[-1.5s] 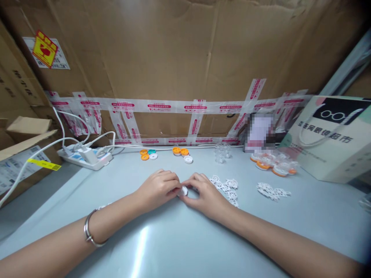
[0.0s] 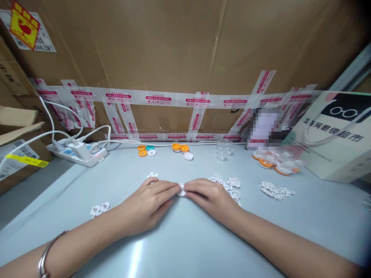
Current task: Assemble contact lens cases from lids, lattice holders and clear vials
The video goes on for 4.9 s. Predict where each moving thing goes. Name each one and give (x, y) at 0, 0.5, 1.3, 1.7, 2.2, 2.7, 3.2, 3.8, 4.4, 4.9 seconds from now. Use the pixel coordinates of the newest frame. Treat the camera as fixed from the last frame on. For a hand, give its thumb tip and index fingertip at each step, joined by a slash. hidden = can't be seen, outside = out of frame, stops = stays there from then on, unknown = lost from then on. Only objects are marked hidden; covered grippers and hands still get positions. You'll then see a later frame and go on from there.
small white gear: hidden hidden hidden (148, 178) (152, 178) (157, 175) (175, 185) (174, 185) hidden hidden
left hand: (169, 201)/(184, 190) (171, 200)/(184, 192) (166, 193)/(177, 183) (147, 174)/(147, 175) (150, 177)/(149, 179) (152, 179)/(155, 182) (173, 189)/(177, 191) (167, 184)/(172, 185) (151, 175)/(156, 176) (145, 177)/(149, 181)
right hand: (188, 193)/(179, 192) (187, 194)/(179, 192) (188, 196)/(179, 193) (184, 198)/(180, 180) (185, 196)/(181, 184) (183, 195)/(181, 182) (182, 195)/(180, 183) (182, 196)/(180, 183) (184, 194)/(179, 187) (193, 189)/(188, 178)

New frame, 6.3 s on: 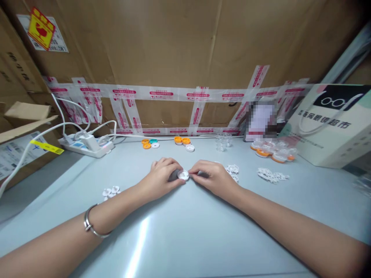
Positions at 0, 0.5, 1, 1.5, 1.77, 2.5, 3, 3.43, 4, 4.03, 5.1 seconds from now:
orange lid: (178, 140) (178, 140) (178, 140) (178, 140) (178, 140) (178, 139) (176, 149) (176, 162) (177, 166) (177, 166) (183, 172)
left hand: (185, 180)/(185, 174) (186, 182)/(184, 174) (186, 182)/(184, 174) (185, 181)/(183, 174) (186, 185)/(183, 175) (184, 137)/(184, 134) (178, 144)/(184, 147) (177, 159)/(184, 156) (180, 164)/(182, 166) (180, 164)/(182, 167) (186, 174)/(186, 173)
right hand: (193, 175)/(188, 177) (192, 176)/(186, 178) (194, 176)/(186, 176) (196, 178)/(186, 181) (200, 169)/(193, 170) (204, 166)/(204, 171) (201, 171)/(199, 173) (191, 188)/(191, 171) (188, 186)/(185, 173) (188, 185)/(184, 174) (184, 184)/(183, 179)

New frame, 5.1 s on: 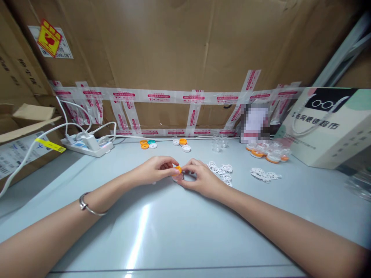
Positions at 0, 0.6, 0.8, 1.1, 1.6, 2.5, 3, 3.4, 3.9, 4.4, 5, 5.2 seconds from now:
white round cap: (179, 178) (178, 179) hidden hidden hidden (180, 165) (187, 171) (185, 167) (184, 162) (184, 165) stops
orange lid: (178, 170) (177, 173) (179, 175) (178, 175) (177, 176) (177, 161) (183, 167) (179, 165) (180, 164) (179, 167) (178, 169) (180, 170)
left hand: (179, 171)/(180, 170) (180, 179)/(183, 174) (179, 179)/(183, 179) (178, 179)/(180, 178) (178, 181)/(179, 177) (177, 166)/(178, 162) (182, 179)/(187, 162) (181, 175)/(184, 161) (181, 172)/(185, 159) (181, 173)/(184, 162) (181, 175)/(182, 166) (180, 174)/(185, 168)
right hand: (178, 181)/(177, 176) (178, 182)/(177, 175) (180, 182)/(177, 175) (180, 183)/(178, 175) (179, 184)/(177, 176) (181, 170)/(177, 166) (186, 169)/(182, 162) (186, 166)/(187, 165) (188, 164)/(184, 164) (186, 166)/(183, 166) stops

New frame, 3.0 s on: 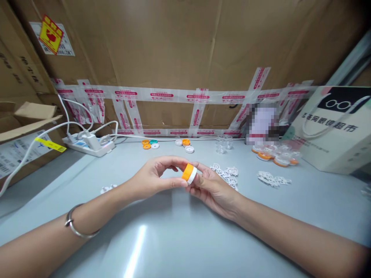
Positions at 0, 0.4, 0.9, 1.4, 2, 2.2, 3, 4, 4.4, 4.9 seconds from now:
white round cap: (192, 175) (190, 171) (189, 166) (189, 169) (188, 171) (189, 171) (186, 173) (187, 169) stops
orange lid: (188, 172) (184, 170) (184, 168) (184, 171) (183, 173) (185, 175) (181, 171) (180, 165) (181, 165) (182, 168)
left hand: (186, 184)/(191, 166) (185, 179)/(189, 164) (185, 175)/(189, 162) (185, 177)/(188, 165) (184, 179)/(186, 169) (184, 178)/(189, 171) (181, 177)/(188, 166) (183, 172)/(187, 159) stops

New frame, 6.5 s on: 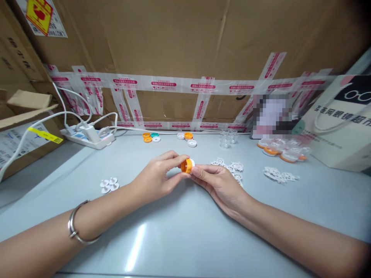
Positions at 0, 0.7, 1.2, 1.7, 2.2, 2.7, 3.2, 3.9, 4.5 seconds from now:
white round cap: (192, 164) (192, 162) (192, 164) hidden hidden hidden hidden hidden (187, 179)
orange lid: (187, 166) (185, 163) (184, 165) (188, 168) (189, 165) (187, 170) (188, 169) (188, 178) (187, 173)
left hand: (187, 173)/(194, 164) (188, 170)/(193, 157) (188, 173)/(195, 160) (191, 176)/(198, 159) (189, 163)/(190, 157) (187, 166)/(186, 166) (188, 177)/(194, 163) (191, 184)/(193, 177) (186, 178)/(190, 172)
right hand: (193, 169)/(189, 167) (196, 162)/(191, 164) (195, 164)/(191, 166) (193, 164)/(189, 166) (194, 162)/(187, 164) (191, 170)/(187, 167) (193, 164)/(186, 170) (187, 178)/(191, 171) (277, 165)/(274, 165)

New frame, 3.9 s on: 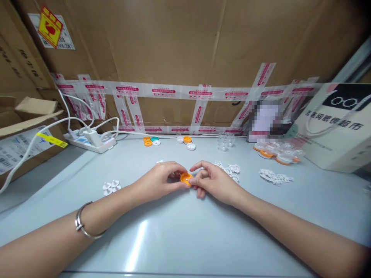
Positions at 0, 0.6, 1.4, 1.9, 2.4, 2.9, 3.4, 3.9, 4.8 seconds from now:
white lattice holder stem: hidden (265, 171) (267, 162) (195, 157) (189, 159) (181, 153) (182, 154) (190, 167) (186, 164)
white lattice basket cover: hidden (215, 172) (215, 172) (215, 172) (215, 172) (215, 172) (215, 173) (196, 167) (192, 164)
left hand: (189, 186)/(191, 179) (185, 180)/(188, 174) (187, 180)/(189, 169) (196, 172)/(193, 156) (191, 163)/(191, 153) (184, 157)/(184, 149) (184, 161)/(185, 151) (190, 172)/(197, 165) (186, 170)/(197, 161)
right hand: (186, 179)/(190, 173) (271, 167)/(268, 167) (268, 159)/(270, 163) (205, 153)/(206, 154) (193, 169)/(195, 169) (216, 161)/(220, 162) (213, 169)/(215, 171) (195, 163)/(203, 167) (196, 165)/(189, 158)

